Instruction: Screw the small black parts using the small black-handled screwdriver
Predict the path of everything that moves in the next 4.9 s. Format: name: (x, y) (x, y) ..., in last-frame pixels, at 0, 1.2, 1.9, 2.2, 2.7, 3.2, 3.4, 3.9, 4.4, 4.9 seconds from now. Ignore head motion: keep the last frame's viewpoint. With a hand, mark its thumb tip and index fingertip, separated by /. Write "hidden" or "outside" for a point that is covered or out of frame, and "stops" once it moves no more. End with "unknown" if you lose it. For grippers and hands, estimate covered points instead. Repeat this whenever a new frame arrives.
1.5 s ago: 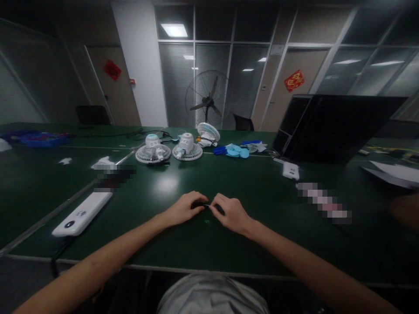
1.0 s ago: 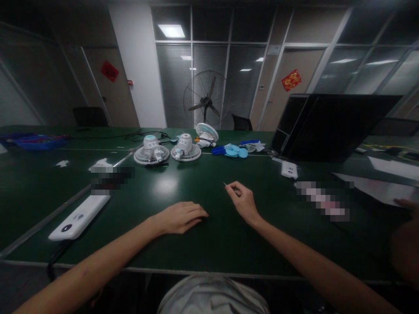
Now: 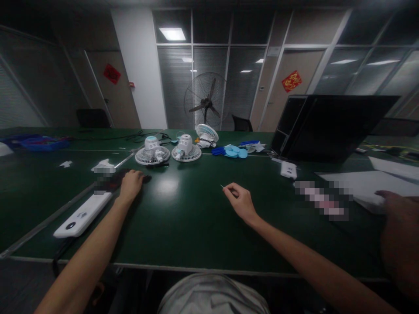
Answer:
small black-handled screwdriver: (230, 190) (229, 191) (228, 191) (228, 191) (228, 192) (220, 205) (220, 209) (219, 209) (216, 209) (224, 202)
small round black part: (147, 179) (147, 179) (147, 179) (149, 177) (169, 187) (196, 201) (199, 206) (198, 208) (199, 207) (186, 195)
left hand: (143, 176)/(144, 174) (148, 175)/(147, 173) (145, 176)/(147, 174) (148, 177)/(151, 175) (151, 178)/(153, 178) (196, 202)/(199, 195) (203, 210)/(209, 201) (204, 212)/(210, 198) (206, 213)/(211, 199) (182, 198)/(190, 190)
right hand: (226, 189)/(224, 192) (225, 190)/(223, 192) (225, 191)/(222, 193) (225, 191)/(222, 193) (224, 192)/(222, 194) (216, 206)/(216, 208) (215, 211)/(215, 211) (216, 211)/(215, 212) (211, 210)/(209, 210) (218, 202)/(217, 204)

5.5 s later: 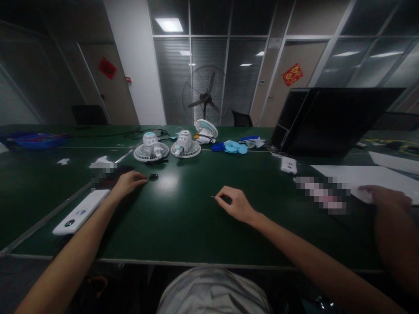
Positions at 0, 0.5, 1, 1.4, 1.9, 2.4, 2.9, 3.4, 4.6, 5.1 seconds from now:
small black-handled screwdriver: (223, 199) (223, 198) (223, 199) (222, 199) (222, 198) (222, 199) (221, 199) (219, 199) (224, 187) (225, 186)
small round black part: (153, 177) (153, 177) (153, 177) (153, 177) (155, 176) (155, 177) (192, 193) (199, 196) (195, 191) (189, 191)
left hand: (149, 182)/(146, 179) (150, 181)/(149, 181) (152, 172)/(151, 171) (153, 172)/(153, 170) (155, 175)/(154, 174) (156, 177)/(154, 175) (196, 198)/(197, 195) (204, 201)/(206, 198) (200, 193)/(201, 191) (190, 193)/(195, 191)
right hand: (218, 199)/(217, 201) (218, 199)/(217, 200) (217, 199)/(217, 201) (217, 199)/(217, 201) (217, 199)/(217, 201) (217, 200)/(217, 201) (216, 200)/(215, 201) (215, 200)/(214, 200) (219, 187)/(218, 188) (221, 187)/(220, 188)

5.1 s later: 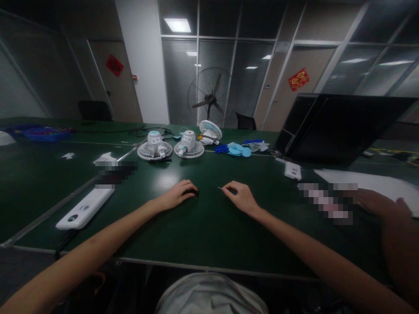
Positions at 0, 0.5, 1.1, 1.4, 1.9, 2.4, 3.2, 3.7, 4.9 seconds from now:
small black-handled screwdriver: (229, 189) (236, 188) (236, 188) (236, 188) (236, 189) (227, 197) (223, 197) (230, 192) (230, 193)
small round black part: (193, 192) (161, 174) (163, 175) (163, 175) (161, 171) (191, 190) (207, 196) (185, 189) (146, 171)
left hand: (193, 194)/(198, 192) (160, 176)/(161, 170) (158, 172)/(156, 172) (163, 172)/(161, 171) (164, 174)/(164, 169) (195, 194)/(196, 191) (212, 203)/(214, 199) (184, 191)/(189, 190) (147, 169)/(147, 167)
right hand: (225, 190)/(224, 190) (232, 188)/(231, 188) (233, 189)/(231, 189) (232, 189)/(231, 189) (232, 189)/(231, 189) (224, 198)/(222, 198) (218, 199)/(216, 199) (224, 192)/(223, 193) (225, 193)/(223, 193)

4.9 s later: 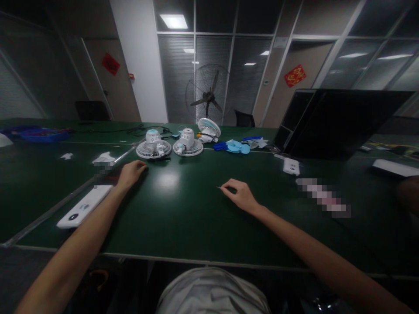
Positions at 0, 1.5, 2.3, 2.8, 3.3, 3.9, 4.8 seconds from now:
small black-handled screwdriver: (228, 189) (221, 198) (224, 195) (230, 186) stops
small round black part: (145, 170) (203, 197) (198, 192) (208, 193) (144, 171) (145, 172) (148, 173)
left hand: (146, 167)/(146, 166) (207, 201)/(213, 190) (203, 196)/(208, 184) (204, 198)/(214, 192) (146, 172)/(147, 163) (143, 172)/(146, 170) (153, 171)/(150, 166)
right hand: (223, 189)/(222, 190) (216, 199)/(214, 199) (219, 196)/(218, 196) (225, 187)/(224, 187) stops

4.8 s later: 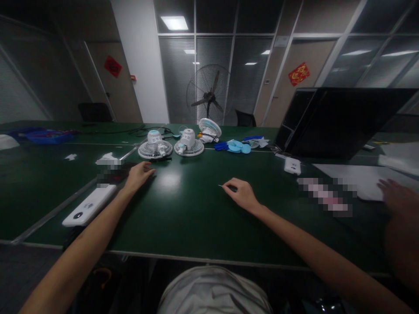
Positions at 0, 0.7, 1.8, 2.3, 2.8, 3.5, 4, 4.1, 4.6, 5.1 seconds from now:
small black-handled screwdriver: (230, 188) (224, 196) (226, 191) (226, 192) (227, 192) (226, 192) (226, 192) (226, 192) (225, 193) (223, 197)
small round black part: (150, 173) (205, 196) (145, 173) (147, 173) (149, 173) (149, 173) (153, 174) (154, 174) (166, 174) (204, 196)
left hand: (154, 170)/(152, 166) (209, 201)/(214, 189) (152, 174)/(149, 172) (157, 171)/(157, 171) (148, 170)/(147, 170) (150, 173)/(150, 173) (153, 176)/(154, 176) (155, 175)/(155, 176) (168, 175)/(169, 175) (207, 200)/(210, 196)
right hand: (225, 188)/(224, 188) (219, 198)/(218, 198) (221, 192)/(219, 193) (220, 193)/(219, 193) (221, 193)/(219, 194) (221, 193)/(219, 194) (221, 193)/(219, 193) (221, 193)/(219, 194) (220, 194)/(218, 194) (218, 199)/(217, 199)

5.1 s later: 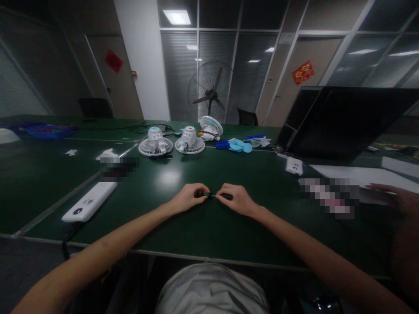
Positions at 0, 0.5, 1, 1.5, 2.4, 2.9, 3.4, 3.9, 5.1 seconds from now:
small round black part: (204, 194) (203, 194) (161, 169) (155, 168) (156, 168) (157, 169) hidden hidden hidden
left hand: (207, 198)/(210, 194) (207, 201)/(212, 191) (161, 173)/(164, 170) (147, 172)/(146, 172) (157, 167)/(156, 167) (159, 169)/(157, 170) (157, 167)/(156, 168) (158, 164)/(158, 165) (160, 165)/(160, 165)

